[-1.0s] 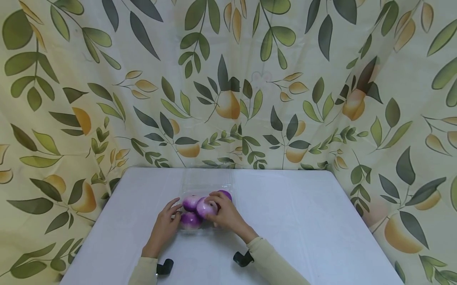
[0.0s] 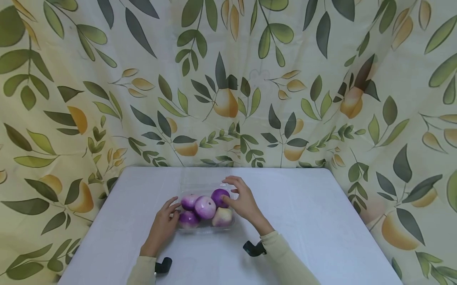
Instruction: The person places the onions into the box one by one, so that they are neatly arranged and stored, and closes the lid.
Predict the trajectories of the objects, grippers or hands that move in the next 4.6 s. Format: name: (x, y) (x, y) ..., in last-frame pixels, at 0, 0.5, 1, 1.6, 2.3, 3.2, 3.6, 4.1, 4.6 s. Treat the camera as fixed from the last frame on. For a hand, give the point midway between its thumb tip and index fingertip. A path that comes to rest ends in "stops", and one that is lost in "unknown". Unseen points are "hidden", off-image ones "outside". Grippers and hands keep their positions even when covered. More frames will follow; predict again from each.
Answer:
right hand: (230, 188) (239, 180) (245, 172) (248, 169) (245, 171) (243, 173) stops

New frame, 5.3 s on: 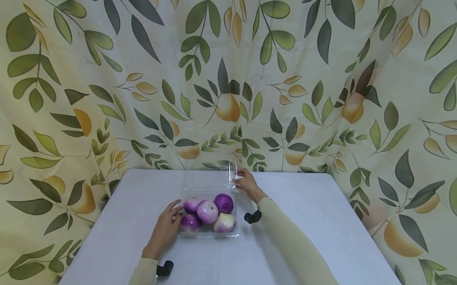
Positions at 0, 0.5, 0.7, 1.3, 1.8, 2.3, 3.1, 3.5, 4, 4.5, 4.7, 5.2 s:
left hand: (190, 210) (191, 210) (191, 210) (192, 210) (192, 210) (189, 205) (177, 174) (182, 164) (186, 157) (189, 157) (189, 158) (188, 164)

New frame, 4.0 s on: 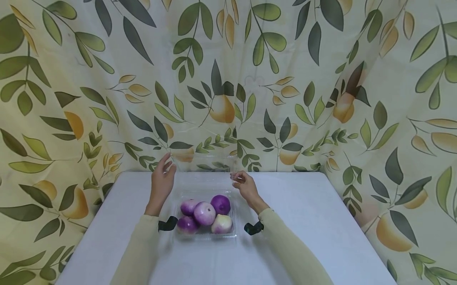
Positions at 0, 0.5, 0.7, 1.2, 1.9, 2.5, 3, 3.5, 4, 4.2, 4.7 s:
clear plastic box's hinged lid: (204, 171) (205, 171) (204, 173) (204, 176) (204, 182) (204, 188) (204, 192) (205, 193) (206, 197) stops
left hand: (180, 158) (184, 158) (184, 160) (183, 165) (182, 176) (181, 184) (181, 189) (183, 194) (184, 199) (185, 202) (183, 207)
right hand: (241, 182) (241, 182) (241, 180) (243, 174) (243, 177) (242, 184) (242, 190) (242, 194) (243, 198) (243, 199) (243, 204)

